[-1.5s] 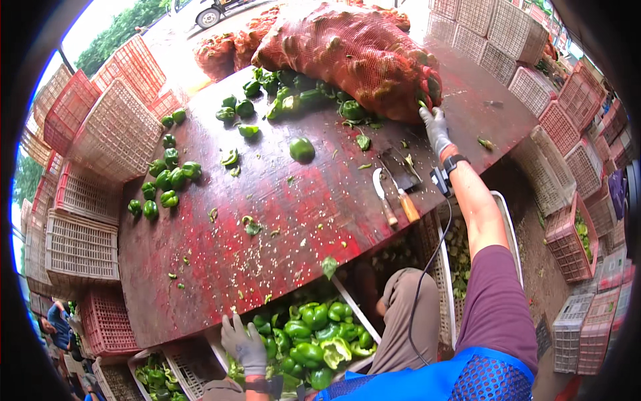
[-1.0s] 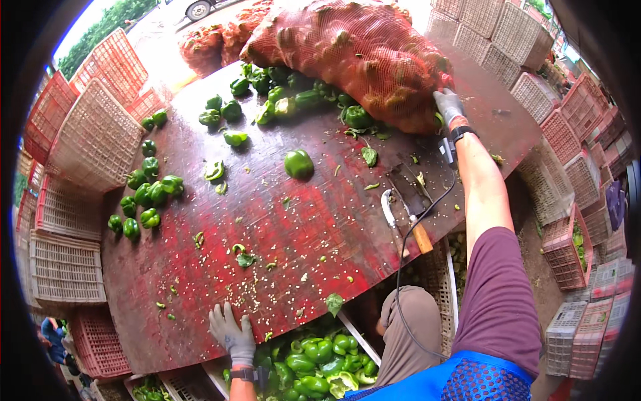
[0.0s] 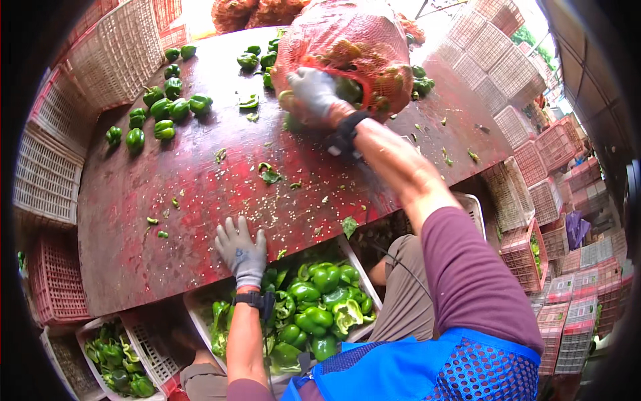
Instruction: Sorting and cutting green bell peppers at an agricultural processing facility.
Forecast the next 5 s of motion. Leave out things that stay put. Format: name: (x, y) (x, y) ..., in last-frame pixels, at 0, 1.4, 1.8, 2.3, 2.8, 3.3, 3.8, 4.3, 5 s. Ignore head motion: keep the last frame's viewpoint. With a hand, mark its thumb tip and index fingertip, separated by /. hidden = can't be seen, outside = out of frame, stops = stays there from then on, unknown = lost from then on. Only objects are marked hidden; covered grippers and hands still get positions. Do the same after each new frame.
red mesh sack of peppers: (344, 58) (322, 87) (335, 83) (335, 110) stops
cleaver with wooden handle: hidden (402, 136) (342, 159) (312, 196) (315, 195) (357, 174) (348, 190) (306, 219) (319, 185)
red tie string: (335, 76) (312, 109) (318, 116) (260, 226) (375, 193) (448, 264) stops
green bell pepper: hidden hidden hidden (342, 202) (342, 202) (342, 202) (311, 215) (284, 224) (241, 224)
left hand: (252, 231)/(234, 217) (322, 156)/(310, 136) (321, 156)/(313, 157) (236, 239)/(234, 239) (346, 217)/(348, 216) (373, 200)/(351, 194) (329, 214)/(305, 206) (297, 233)/(266, 227) (290, 208)/(277, 189)
right hand: (277, 77)/(289, 81) (424, 180)/(427, 160) (373, 192)/(369, 170) (332, 230)/(327, 210) (356, 243)/(346, 225) (408, 229)/(404, 208) (401, 241)/(395, 220) (355, 268)/(346, 257) (368, 244)/(359, 223)

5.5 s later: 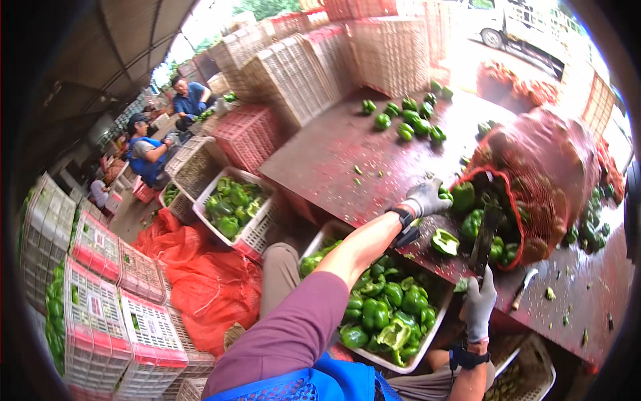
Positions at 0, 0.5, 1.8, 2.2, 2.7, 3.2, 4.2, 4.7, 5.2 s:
cleaver with wooden handle: (486, 237) (385, 223) (345, 202) (460, 222) (510, 240) (504, 235) (543, 130) (396, 179) (364, 240)
green bell pepper: (442, 197) (347, 213) (356, 209) (358, 200) stops
light green bell pepper: (462, 195) (462, 195) (462, 195) (462, 195) (459, 184) (445, 197) (331, 230) (320, 239) (336, 249)
left hand: (444, 203)/(438, 183) (343, 201)/(329, 205) (343, 190)/(343, 201) (423, 191)/(413, 183) (475, 192)/(455, 171) (456, 200)/(453, 176) (316, 229)/(338, 223) (289, 240)/(303, 227) (320, 241)/(330, 238)
right hand: (470, 279)/(474, 263) (385, 266)/(387, 250) (351, 220)/(355, 221) (439, 255)/(448, 243) (491, 268)/(495, 258) (486, 266)/(488, 255) (535, 149)/(528, 152) (395, 216)/(396, 207) (370, 270)/(375, 260)

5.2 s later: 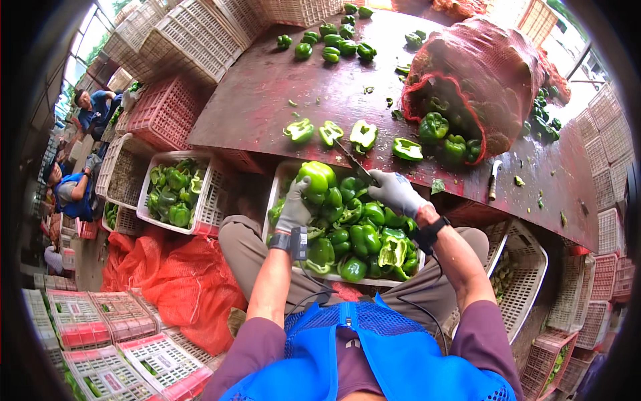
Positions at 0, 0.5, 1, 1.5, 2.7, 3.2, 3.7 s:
cleaver with wooden handle: (350, 160) (353, 124) (343, 133) (342, 129) (444, 135) (421, 113) (414, 118)
light green bell pepper: (317, 180) (322, 138) (333, 137) (337, 132) (346, 121) (323, 129) (333, 135)
green bell pepper: (433, 127) (433, 127) (433, 127) (433, 127) (438, 130) (411, 127) (408, 129)
left hand: (304, 176)/(310, 169) (319, 129)/(316, 128) (327, 126)/(324, 126) (316, 124)/(314, 124) (343, 116)/(331, 119) (320, 132)/(305, 134) (335, 154)/(334, 156)
right hand: (367, 189)/(366, 178) (367, 149)/(367, 142) (356, 164)/(357, 155) (339, 151)/(343, 149) (441, 153)/(435, 153) (422, 144)/(422, 131) (417, 151)/(414, 135)

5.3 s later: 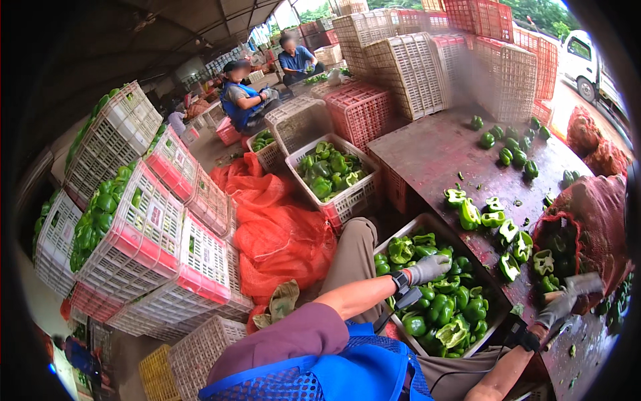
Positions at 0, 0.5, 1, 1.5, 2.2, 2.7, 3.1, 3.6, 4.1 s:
cleaver with wooden handle: (584, 285) (532, 248) (583, 320) (570, 287) (541, 290) (554, 290) (557, 277) (546, 261) (532, 247)
green bell pepper: (549, 286) (549, 286) (549, 286) (549, 286) (524, 292) (512, 289) stops
large dark green bell pepper: hidden hidden hidden hidden hidden hidden (552, 241) (510, 240) (509, 257)
left hand: (439, 272)/(437, 267) (449, 280)/(446, 275) (486, 296)/(486, 292) (510, 286)/(515, 272) (536, 265)/(538, 256) (553, 261)/(560, 243) (552, 251)/(554, 233) (504, 235)/(503, 229) (501, 265)/(498, 267)
right hand: (557, 283)/(556, 280) (514, 278)/(516, 270) (561, 330)/(561, 328) (553, 313)/(560, 309) (531, 310)/(529, 311) (543, 308)/(544, 309) (546, 295)/(548, 294) (534, 282)/(535, 281) (520, 267)/(522, 268)

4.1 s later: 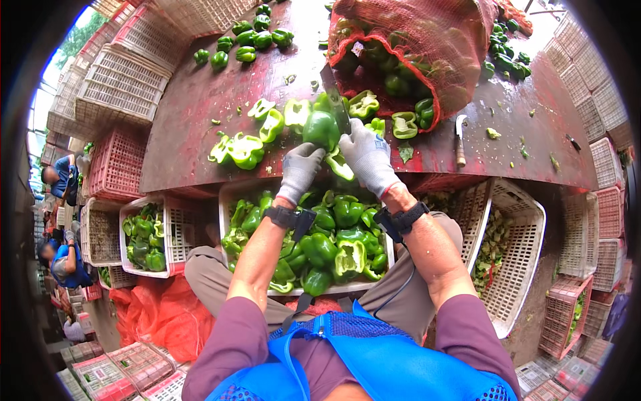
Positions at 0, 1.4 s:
large dark green bell pepper: (320, 129) (294, 123)
left hand: (320, 148)/(319, 150) (292, 133)/(278, 124)
right hand: (342, 136)/(346, 131) (283, 149)/(289, 146)

